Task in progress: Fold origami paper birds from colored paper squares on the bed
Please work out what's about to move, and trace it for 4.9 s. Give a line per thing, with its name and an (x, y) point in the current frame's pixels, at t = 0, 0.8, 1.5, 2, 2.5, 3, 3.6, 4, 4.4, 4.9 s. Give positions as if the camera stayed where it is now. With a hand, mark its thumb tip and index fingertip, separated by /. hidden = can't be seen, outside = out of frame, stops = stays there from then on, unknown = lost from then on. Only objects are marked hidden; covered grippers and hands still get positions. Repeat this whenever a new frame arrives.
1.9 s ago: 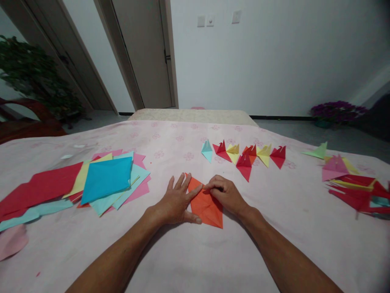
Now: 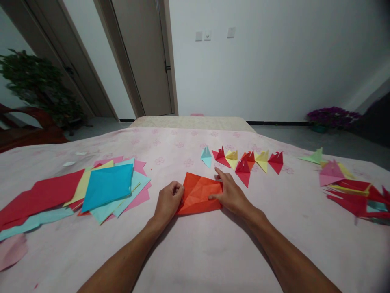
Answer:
orange origami paper: (199, 194) (202, 195) (200, 199) (200, 205) (203, 195) (196, 191) (200, 194) (203, 240) (202, 238) (200, 216)
left hand: (184, 187)/(182, 195) (185, 184)/(184, 184) (188, 192)/(190, 185) (186, 190)/(187, 183) unknown
right hand: (210, 195)/(215, 168) (214, 195)/(208, 184) (213, 188)/(206, 183) (220, 199)/(201, 193) (214, 181)/(210, 175) (206, 201)/(202, 186) (221, 199)/(212, 195) (222, 239)/(211, 232) (227, 246)/(213, 236) (222, 219)/(227, 226)

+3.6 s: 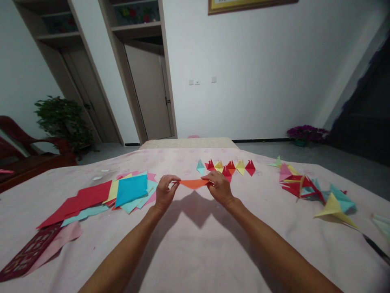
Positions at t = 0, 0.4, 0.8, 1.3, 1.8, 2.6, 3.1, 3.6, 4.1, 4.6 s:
orange origami paper: (194, 183) (198, 213) (198, 213) (196, 202) (199, 202) (198, 200) (198, 201) (196, 199) (195, 198) (192, 196)
left hand: (177, 183)/(179, 182) (185, 213)/(193, 206) (184, 220)/(192, 212) (184, 207)/(181, 207) (197, 225)/(203, 211) (182, 202)/(183, 196) (183, 201)/(178, 190) unknown
right hand: (207, 185)/(201, 183) (209, 211)/(203, 209) (213, 216)/(204, 212) (210, 203)/(214, 208) (210, 203)/(214, 207) (217, 191)/(215, 194) (213, 199)/(214, 191) (209, 199)/(212, 187) (212, 201)/(207, 189) (207, 204)/(200, 202)

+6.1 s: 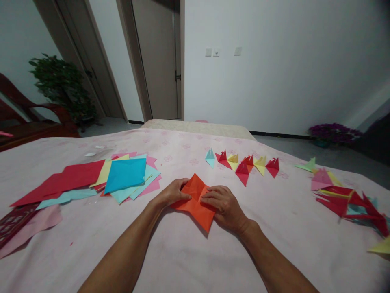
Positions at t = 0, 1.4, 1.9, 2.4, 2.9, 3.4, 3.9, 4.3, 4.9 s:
orange origami paper: (196, 203) (197, 192) (204, 189) (203, 187) (202, 193) (198, 199) (197, 196) (198, 192) (200, 201)
left hand: (193, 199)/(197, 188) (198, 187)/(199, 177) (201, 199)/(198, 190) (194, 188)/(189, 188) (191, 201)/(188, 200) (191, 182)/(191, 179) (196, 190)/(196, 185) (198, 190)/(198, 190) (205, 196)/(205, 199)
right hand: (211, 207)/(201, 202) (207, 197)/(204, 196) (211, 191)/(209, 191) (212, 196)/(209, 195) (219, 200)/(211, 199) (216, 212)/(203, 208) (209, 215)/(201, 213) (208, 198)/(207, 198) (209, 194)/(208, 194)

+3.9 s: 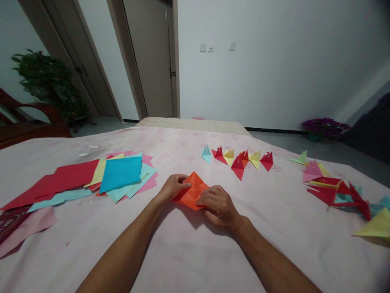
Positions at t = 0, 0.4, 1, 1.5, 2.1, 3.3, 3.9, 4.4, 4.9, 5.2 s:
orange origami paper: (193, 191) (194, 188) (197, 196) (212, 175) (207, 175) (203, 186) (207, 181) (207, 177) (208, 184) (208, 187)
left hand: (193, 185)/(193, 181) (194, 186)/(195, 185) (201, 191)/(202, 194) (189, 174)/(188, 167) (201, 184)/(190, 165) (199, 193)/(198, 181) (198, 188)/(198, 185) (207, 190)/(200, 170) (206, 188)/(207, 182) (206, 186)/(207, 187)
right hand: (206, 209)/(198, 207) (204, 193)/(203, 192) (205, 189)/(204, 189) (223, 175)/(223, 174) (218, 179)/(218, 180) (212, 186)/(209, 188) (215, 182)/(215, 183) (217, 181)/(217, 183) (215, 182)/(215, 183) (214, 181)/(213, 182)

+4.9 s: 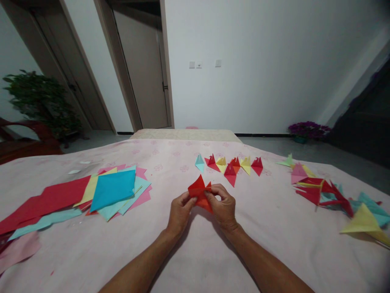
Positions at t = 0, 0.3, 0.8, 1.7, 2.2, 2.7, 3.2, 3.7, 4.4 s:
orange origami paper: (200, 193) (201, 196) (192, 188) (201, 188) (201, 189) (196, 186) (200, 190) (198, 194) (193, 189)
left hand: (198, 198)/(200, 191) (198, 195)/(200, 196) (190, 190)/(192, 189) (197, 193)/(203, 192) (197, 194)/(197, 197) (192, 190)/(193, 193) (196, 194)/(196, 195) (196, 193)/(196, 194) (190, 189)/(191, 187)
right hand: (207, 191)/(206, 192) (205, 190)/(205, 191) (211, 199)/(201, 190) (203, 193)/(205, 192) (201, 198)/(203, 191) (204, 191)/(205, 182) (206, 186)/(211, 175) (201, 191)/(205, 177) (199, 193)/(200, 191)

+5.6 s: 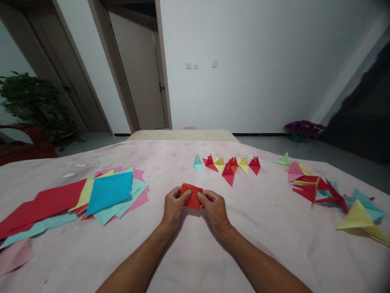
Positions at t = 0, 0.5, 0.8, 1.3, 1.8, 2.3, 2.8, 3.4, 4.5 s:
orange origami paper: (192, 197) (192, 201) (190, 204) (191, 197) (195, 188) (195, 188) (196, 190) (191, 193) (193, 191)
left hand: (191, 191)/(190, 191) (188, 189)/(189, 193) (187, 189)/(188, 195) (171, 181)/(178, 184) (199, 197)/(196, 192) (195, 195)/(194, 192) (193, 195)/(192, 191) (189, 192)/(191, 190) (192, 193)/(194, 197)
right hand: (198, 193)/(197, 199) (199, 192)/(198, 199) (194, 195)/(194, 202) (197, 193)/(198, 202) (201, 189)/(200, 194) (204, 189)/(201, 195) (207, 189)/(203, 193) (203, 206)/(198, 185) (202, 192)/(201, 188)

